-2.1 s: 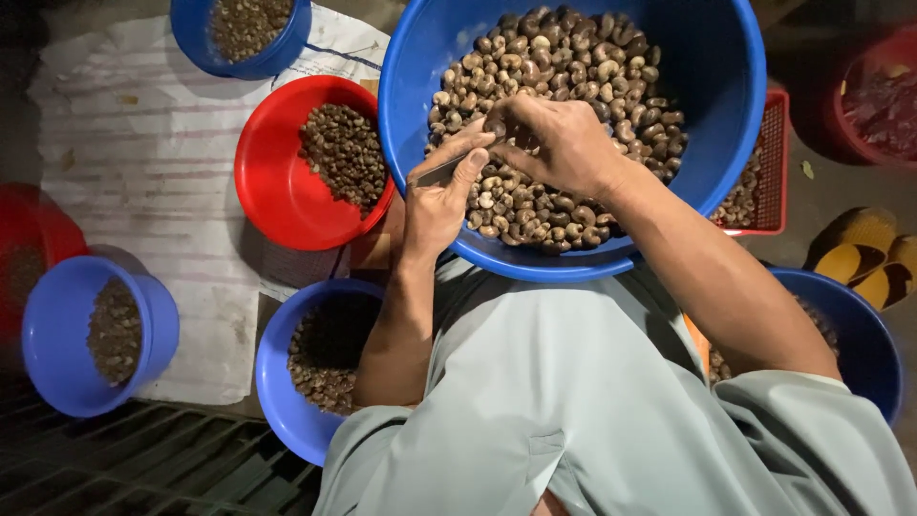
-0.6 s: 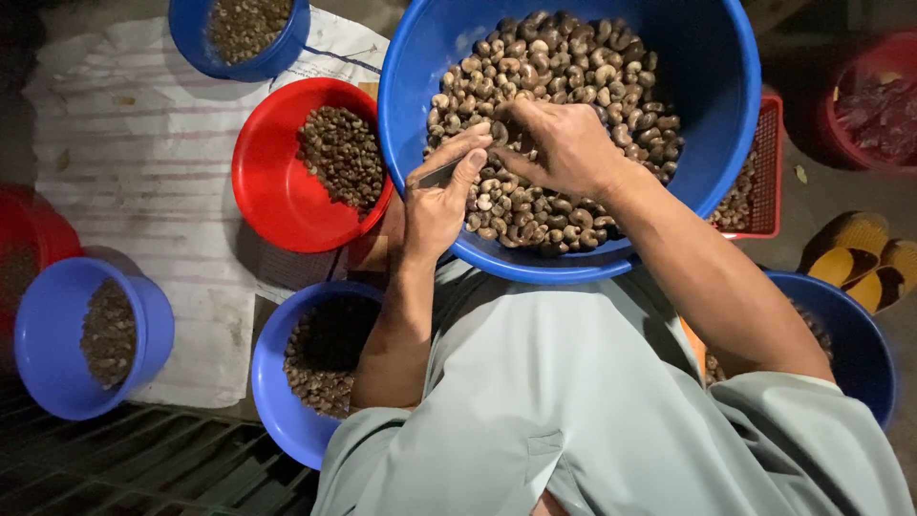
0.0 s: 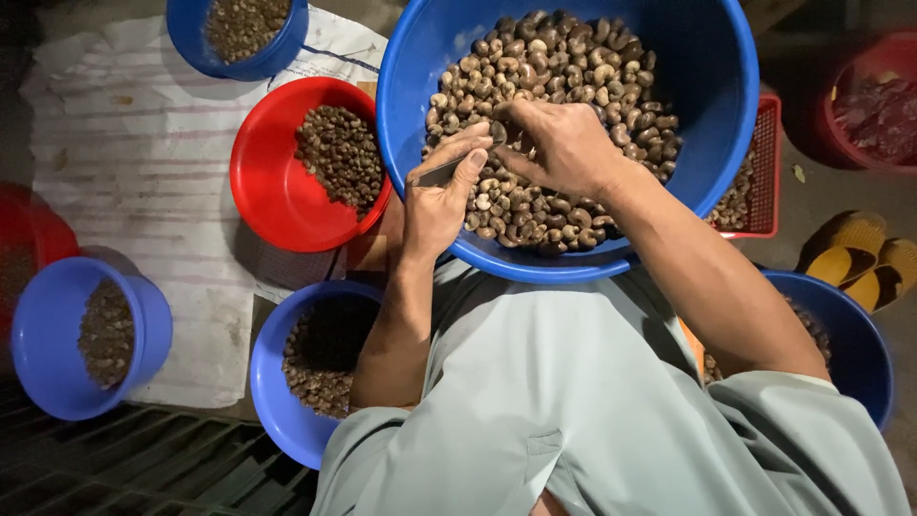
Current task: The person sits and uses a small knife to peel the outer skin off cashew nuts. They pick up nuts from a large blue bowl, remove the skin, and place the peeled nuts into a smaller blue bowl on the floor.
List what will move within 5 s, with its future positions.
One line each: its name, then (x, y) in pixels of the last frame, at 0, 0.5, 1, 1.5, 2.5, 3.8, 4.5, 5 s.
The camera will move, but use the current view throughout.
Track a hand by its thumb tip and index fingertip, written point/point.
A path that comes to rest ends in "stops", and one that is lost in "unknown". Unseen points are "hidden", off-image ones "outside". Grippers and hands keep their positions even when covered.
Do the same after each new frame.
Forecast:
small dark knife: (443, 172) (442, 172) (441, 172) (438, 174) (438, 173) (424, 166) (423, 155) (437, 158)
brown cashew nut: (497, 132) (497, 132) (498, 129) (496, 129) (488, 128) (478, 123) (481, 121) (491, 125)
left hand: (483, 158)/(490, 144) (483, 158)/(490, 144) (479, 154)/(484, 139) (478, 155)/(482, 135) (476, 147)/(485, 137) (452, 145)/(461, 128) (446, 135)/(456, 117) (464, 133)/(478, 116)
right hand: (505, 150)/(507, 112) (506, 151)/(504, 109) (503, 146)/(502, 106) (503, 149)/(498, 114) (487, 154)/(503, 129) (479, 150)/(478, 119) (485, 141)/(484, 99) (497, 145)/(495, 101)

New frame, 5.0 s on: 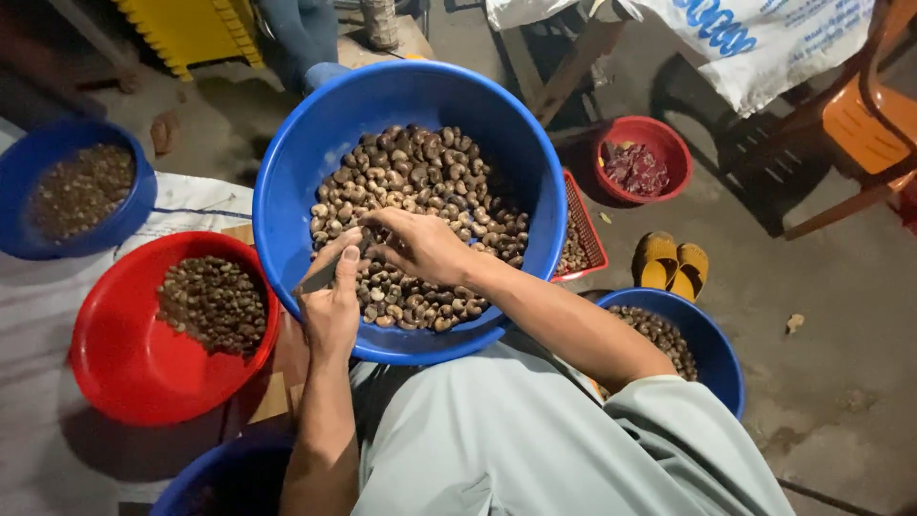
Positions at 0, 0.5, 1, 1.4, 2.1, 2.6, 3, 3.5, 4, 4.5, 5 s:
right hand: (377, 252)/(367, 218) (373, 244)/(366, 221) (366, 245)/(363, 226) (366, 245)/(365, 231) (369, 246)/(357, 234) (366, 246)/(354, 235) (368, 246)/(354, 235) (367, 253)/(353, 232) (367, 248)/(360, 234) stops

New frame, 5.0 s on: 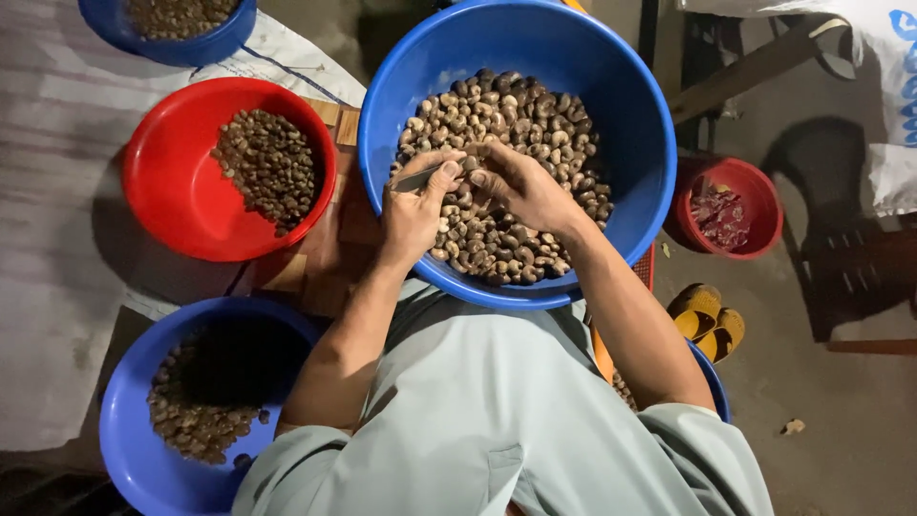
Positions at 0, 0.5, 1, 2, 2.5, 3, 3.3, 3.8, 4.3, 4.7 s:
small dark knife: (421, 178) (423, 179) (419, 178) (411, 187) (409, 184) (426, 187) (423, 193) stops
brown cashew nut: (470, 165) (472, 162) (469, 163) (616, 324) hidden hidden hidden hidden hidden hidden
brown cashew nut: hidden hidden hidden hidden hidden hidden hidden (499, 179) (474, 161) (470, 171)
left hand: (453, 162)/(461, 158) (456, 165)/(465, 162) (448, 162)/(458, 159) (445, 173)/(455, 169) (444, 171)/(440, 158) (458, 180)/(462, 165) (457, 186)/(462, 172) (457, 191)/(462, 176) (452, 183)/(459, 165) (450, 183)/(459, 169)
right hand: (475, 174)/(467, 160) (475, 171)/(465, 155) (472, 184)/(470, 157) (622, 312)/(624, 314) (627, 353)/(629, 354) (681, 194)/(696, 178) (508, 192)/(518, 170) (507, 207)/(511, 176) (477, 164)/(478, 162) (474, 180)/(477, 167)

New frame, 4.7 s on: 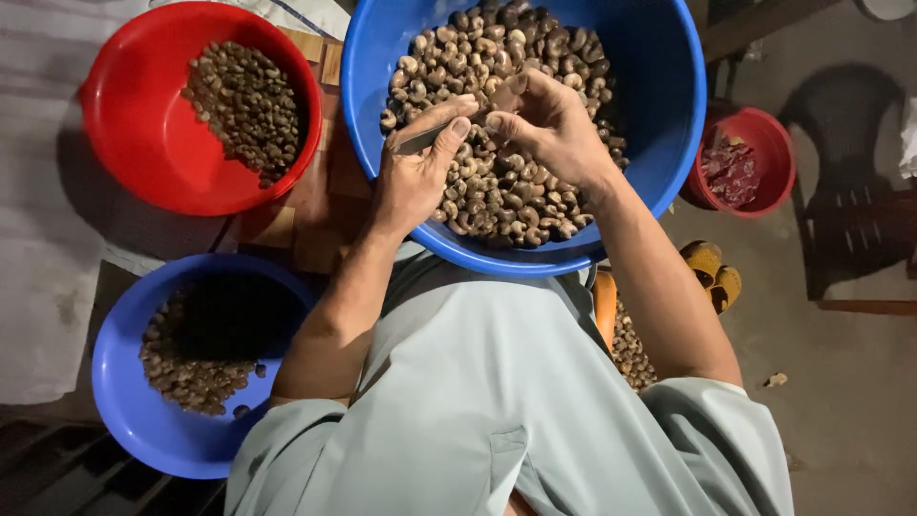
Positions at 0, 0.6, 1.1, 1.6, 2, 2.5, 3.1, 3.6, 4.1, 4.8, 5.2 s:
right hand: (491, 123)/(496, 107) (485, 142)/(476, 99) (485, 137)/(476, 101) (479, 138)/(482, 109) (485, 138)/(488, 109) (481, 139)/(488, 110) (480, 140)/(487, 117) (475, 144)/(488, 116) (479, 142)/(491, 117) (477, 143)/(492, 117) (485, 138)/(484, 104)

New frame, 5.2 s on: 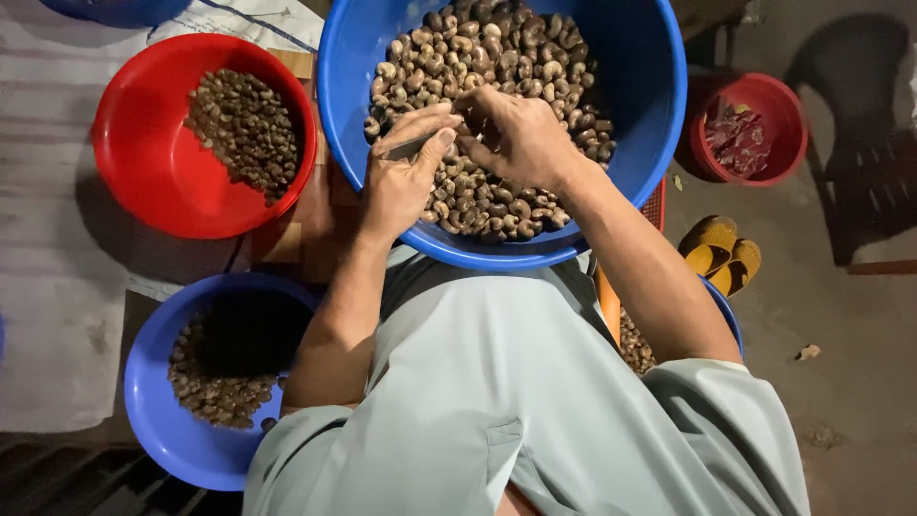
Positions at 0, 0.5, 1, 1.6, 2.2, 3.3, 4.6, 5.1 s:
right hand: (467, 141)/(461, 107) (465, 139)/(461, 108) (459, 149)/(472, 124) (463, 143)/(472, 118) (461, 144)/(471, 124) (462, 146)/(478, 124) stops

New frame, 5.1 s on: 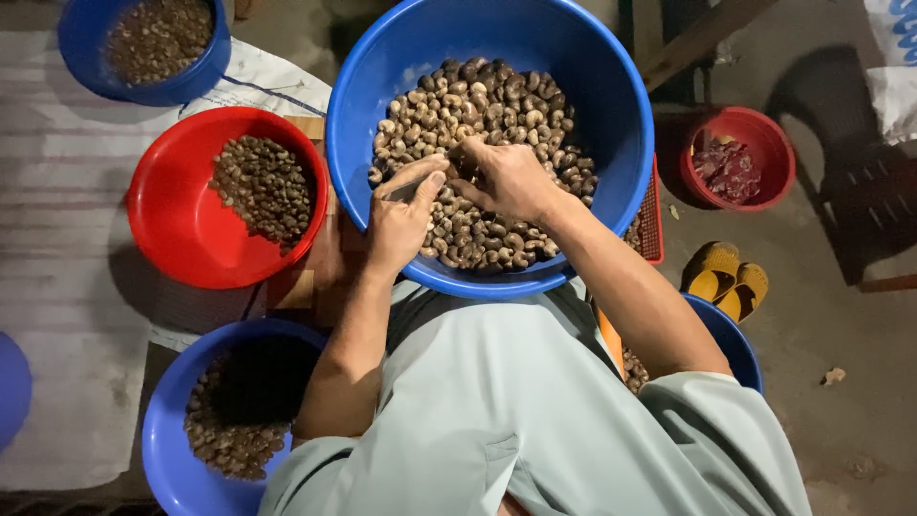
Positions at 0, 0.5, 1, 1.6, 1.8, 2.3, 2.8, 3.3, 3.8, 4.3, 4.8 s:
right hand: (456, 186)/(470, 165) (456, 186)/(469, 165) (458, 187)/(470, 165) (457, 188)/(471, 164) (458, 188)/(472, 166) (458, 189)/(472, 166) (458, 191)/(468, 167) (454, 191)/(465, 167) (452, 193)/(455, 166) (451, 177)/(451, 154) (529, 174)/(537, 138)

